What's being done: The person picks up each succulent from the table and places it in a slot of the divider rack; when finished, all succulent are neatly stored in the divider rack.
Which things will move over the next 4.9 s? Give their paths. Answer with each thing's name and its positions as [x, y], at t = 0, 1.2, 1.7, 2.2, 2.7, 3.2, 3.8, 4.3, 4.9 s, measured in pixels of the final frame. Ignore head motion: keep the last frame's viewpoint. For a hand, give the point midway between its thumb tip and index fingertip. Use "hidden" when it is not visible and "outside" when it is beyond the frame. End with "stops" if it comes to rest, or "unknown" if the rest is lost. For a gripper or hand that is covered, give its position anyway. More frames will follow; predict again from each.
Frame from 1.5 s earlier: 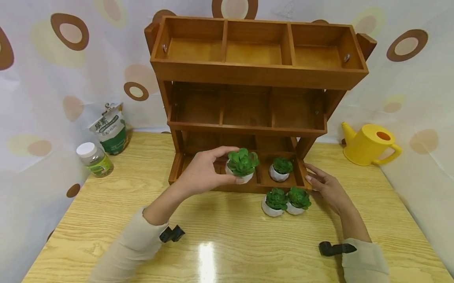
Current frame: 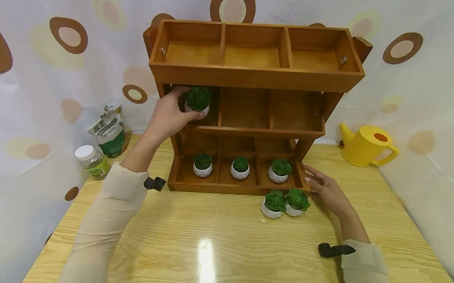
green succulent in white pot: [198, 102] [194, 113] stops
left hand: [204, 104] [203, 111] [208, 115] [235, 165] [251, 193] [262, 197] [272, 196] [275, 200] [278, 201]

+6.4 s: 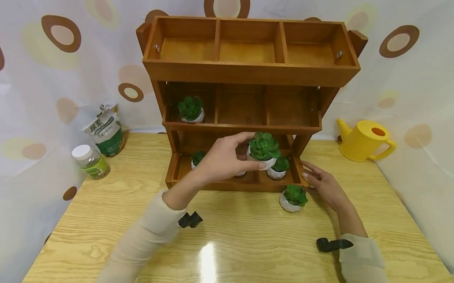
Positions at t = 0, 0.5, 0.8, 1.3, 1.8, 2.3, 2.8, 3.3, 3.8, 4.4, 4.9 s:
green succulent in white pot: [263, 151] [255, 127] [246, 112] [246, 104] [250, 105] [249, 110] [245, 111] stops
left hand: [265, 149] [257, 127] [248, 113] [250, 102] [254, 106] [254, 111] [251, 110] [256, 111] [274, 157] [283, 195] [286, 201]

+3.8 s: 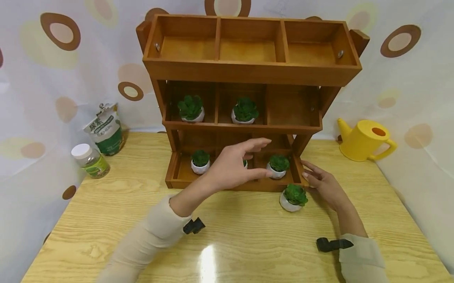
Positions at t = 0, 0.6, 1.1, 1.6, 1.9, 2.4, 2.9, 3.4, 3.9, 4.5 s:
green succulent in white pot: [294, 198] [294, 198] [294, 198] [294, 198] [295, 198] [298, 200] [300, 201] [300, 202] [295, 183] [291, 164]
left hand: [275, 157] [283, 195] [286, 201] [291, 196] [293, 196] [299, 196] [302, 199] [303, 198] [297, 182] [293, 163]

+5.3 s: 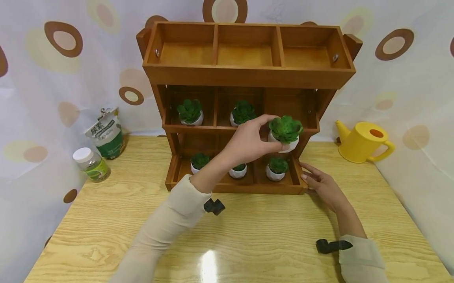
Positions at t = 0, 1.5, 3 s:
green succulent in white pot: [284, 134] [299, 110] [294, 116]
left hand: [286, 133] [300, 111] [299, 121]

